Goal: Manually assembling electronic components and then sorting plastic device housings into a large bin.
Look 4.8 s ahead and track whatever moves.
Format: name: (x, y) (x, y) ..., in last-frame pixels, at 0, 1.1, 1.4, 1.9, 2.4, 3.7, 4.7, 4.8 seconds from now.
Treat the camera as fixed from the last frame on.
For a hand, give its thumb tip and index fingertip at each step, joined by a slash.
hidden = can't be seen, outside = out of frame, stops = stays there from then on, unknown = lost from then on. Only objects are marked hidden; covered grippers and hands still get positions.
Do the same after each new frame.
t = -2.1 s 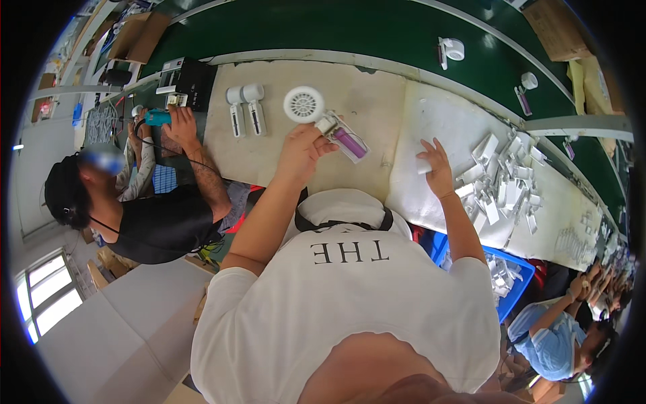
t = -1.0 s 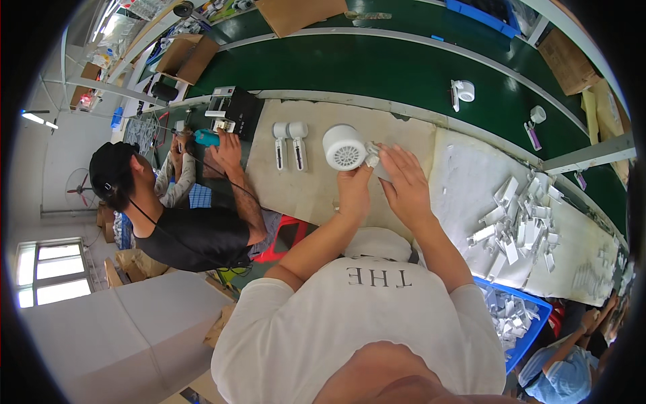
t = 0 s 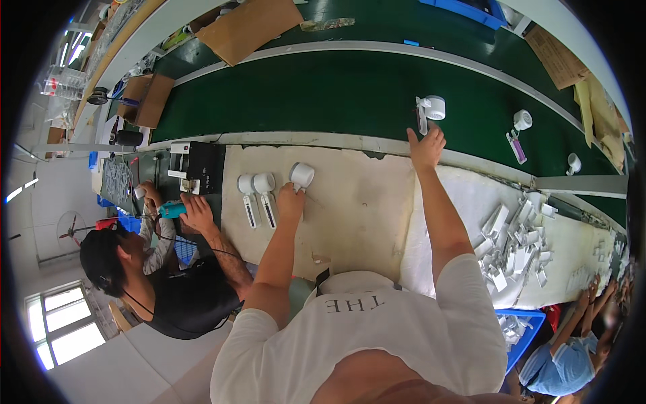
white handheld fan: (300, 182) (289, 193) stops
white handheld fan: (428, 111) (371, 272) (383, 284) (388, 283) (394, 290) (359, 247) (335, 241) (331, 241)
white plastic handle cover: hidden hidden hidden hidden hidden (445, 228) (441, 214) (429, 217)
left hand: (301, 190)/(295, 184) (358, 254)/(371, 260) (364, 286)/(372, 281) (369, 292)/(367, 277) (370, 289)/(370, 276) (356, 242)/(366, 230) (334, 237)/(342, 223) (331, 235)/(338, 221)
right hand: (412, 132)/(426, 128) (389, 270)/(394, 232) (421, 260)/(417, 259) (418, 274)/(416, 265) (397, 282)/(392, 253) (452, 226)/(440, 212) (431, 225)/(451, 210) (420, 235)/(436, 213)

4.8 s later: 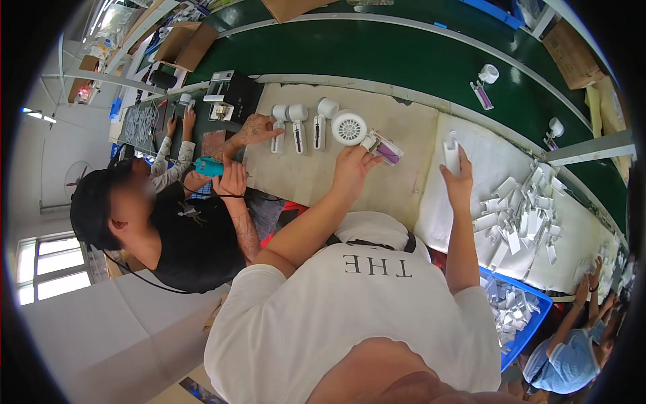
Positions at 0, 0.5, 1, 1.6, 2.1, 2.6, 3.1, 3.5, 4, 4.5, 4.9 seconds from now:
white handheld fan: (365, 138) (362, 136) (357, 135) (365, 125) (366, 132) (367, 128) (374, 123) (396, 116) (326, 127) (307, 127) (307, 127)
white handheld fan: (483, 86) (483, 86) (483, 86) (483, 86) (483, 86) (483, 86) (483, 86) (483, 86) (436, 56) (404, 67) (373, 120)
white plastic handle cover: (451, 156) (384, 153) (390, 152) (385, 167) (388, 162) (393, 147) (404, 143) (423, 147) hidden hidden hidden
left hand: (364, 141)/(371, 133) (363, 145)/(368, 129) (367, 144)/(364, 123) (364, 133)/(375, 118) (373, 152)/(369, 124) (374, 140)/(370, 115) (384, 131)/(381, 114) (401, 124)/(403, 112) (323, 138)/(317, 133) (366, 113)/(372, 116) (379, 134)/(388, 134)
right hand: (442, 173)/(458, 152) (396, 169)/(391, 135) (396, 174)/(412, 135) (394, 169)/(397, 146) (396, 172)/(396, 145) (402, 159)/(402, 127) (419, 154)/(419, 140) (430, 153)/(425, 149) (437, 94)/(448, 86) (415, 107)/(428, 92) (392, 185)/(411, 148)

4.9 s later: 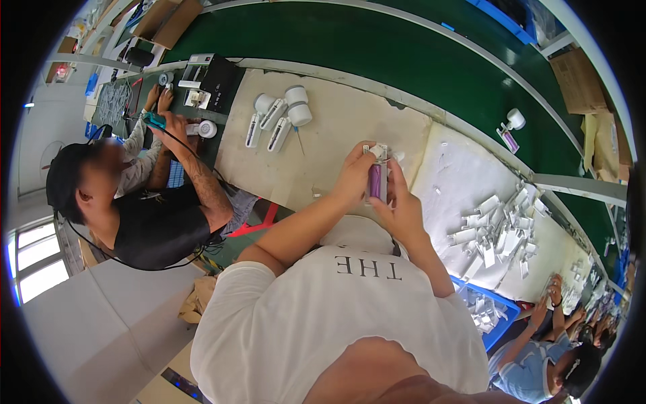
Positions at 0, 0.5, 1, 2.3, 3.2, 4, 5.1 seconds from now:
white handheld fan: (380, 170) (383, 226) (395, 235) (392, 185) (369, 157) (351, 134) (316, 127)
white handheld fan: (511, 129) (511, 129) (511, 129) (511, 129) (511, 129) (511, 129) (376, 178)
white plastic handle cover: hidden hidden hidden (489, 193) (383, 174) hidden hidden
left hand: (371, 148)/(379, 148) (374, 185)/(382, 186) (381, 211)/(382, 202) (377, 171)/(387, 174) (366, 161)/(368, 147) (343, 147)/(341, 136) (370, 160)/(387, 167)
right hand: (377, 203)/(401, 165) (417, 211)/(426, 181) (430, 216)/(425, 204) (482, 194)/(485, 184) (374, 177)/(396, 147) (431, 135)/(440, 129) (397, 196)/(429, 161)

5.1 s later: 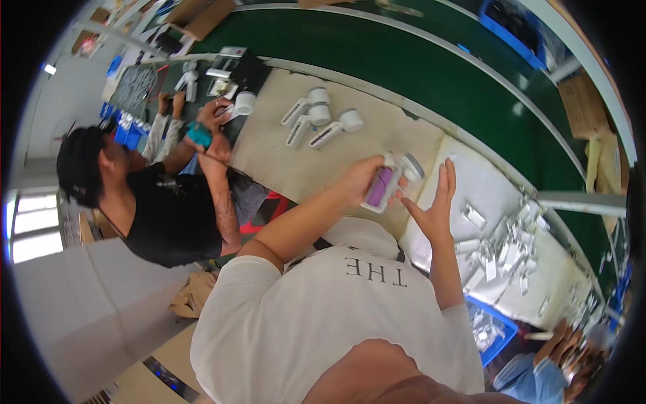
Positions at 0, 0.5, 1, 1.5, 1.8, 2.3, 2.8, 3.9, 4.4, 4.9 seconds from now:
white handheld fan: (392, 179) (404, 200) (412, 201) (403, 210) (393, 186) (389, 153) (375, 154) (419, 176) stops
white plastic handle cover: (473, 216) (473, 216) (473, 216) (473, 216) (472, 219) (438, 189) (395, 179) hidden hidden hidden
small blue-handled screwdriver: (326, 136) (326, 136) (326, 136) (326, 136) (326, 136) hidden hidden (313, 147) (299, 143) hidden
left hand: (388, 160)/(403, 169) (388, 192)/(394, 192) (394, 208)/(396, 197) (382, 218)/(383, 212) (395, 181)/(402, 187) (389, 163)/(398, 156) (384, 163)/(385, 149) (321, 154)/(318, 154) (312, 155)/(308, 153) (278, 141)/(279, 138)
right hand: (410, 198)/(442, 165) (436, 204)/(435, 186) (444, 207)/(441, 190) (412, 218)/(408, 189) (470, 227)/(477, 207) (426, 196)/(441, 174) (388, 183)/(405, 154) (433, 190)/(421, 197) (434, 190)/(423, 195) (435, 191)/(426, 193)

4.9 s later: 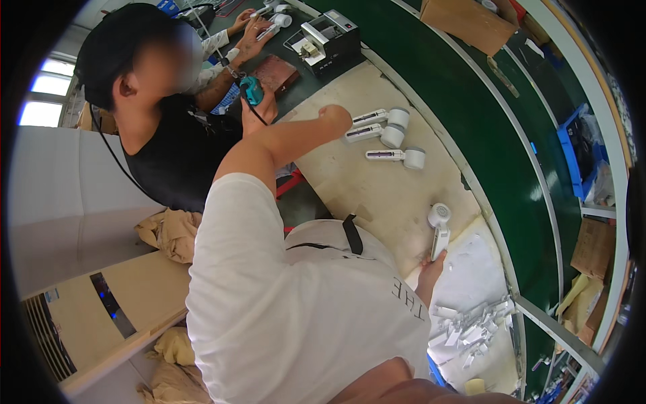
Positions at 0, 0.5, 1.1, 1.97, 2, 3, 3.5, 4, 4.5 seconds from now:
white handheld fan: (439, 229) (439, 233) (432, 217) (398, 152) (395, 148) hidden hidden hidden hidden
bunch of white plastic housings: hidden hidden hidden hidden hidden (402, 383) (398, 371) (398, 368) (387, 375)
left hand: (332, 131)/(333, 127) (346, 92)/(344, 91) (426, 226)/(425, 228) (386, 159)/(389, 149) (383, 152)/(385, 141) (411, 356)/(416, 357) (408, 368)/(427, 361) (401, 373)/(408, 364) (394, 385)/(399, 382)
right hand: (446, 251)/(436, 247) (446, 255)/(434, 251) (434, 234)/(423, 231) (396, 286)/(395, 283) (393, 290)/(392, 288) (381, 384)/(372, 386) (388, 374)/(382, 378) (390, 371)/(381, 369) (380, 382)/(381, 372)

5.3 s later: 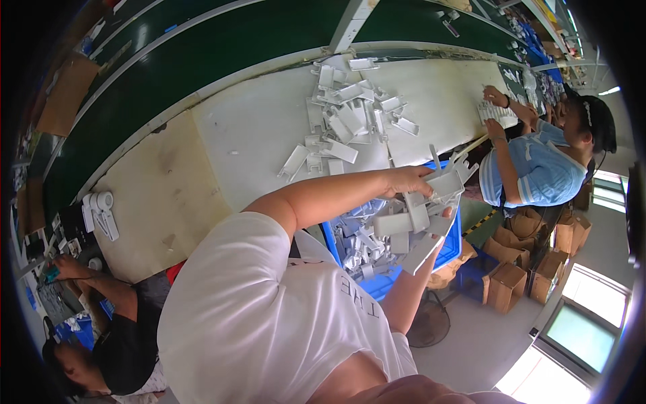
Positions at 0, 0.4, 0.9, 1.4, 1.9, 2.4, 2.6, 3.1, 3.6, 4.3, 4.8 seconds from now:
bunch of white plastic housings: (426, 210) (301, 136) (267, 135) (263, 132) (260, 132) (260, 132) (260, 132) (260, 132) (260, 132) hidden hidden
bunch of white plastic housings: hidden hidden hidden (376, 230) (367, 228) (375, 227) (377, 225) (402, 227) (431, 227) (215, 153) (202, 152)
left hand: (432, 199)/(441, 184) (286, 112)/(292, 96) (253, 122)/(246, 106) (311, 132)/(314, 110) (372, 205)/(358, 184) (382, 216)/(368, 193) (384, 220)/(372, 198) (405, 227)/(402, 207) (426, 231)/(429, 198) (206, 157)/(193, 136) (182, 148)/(167, 136)

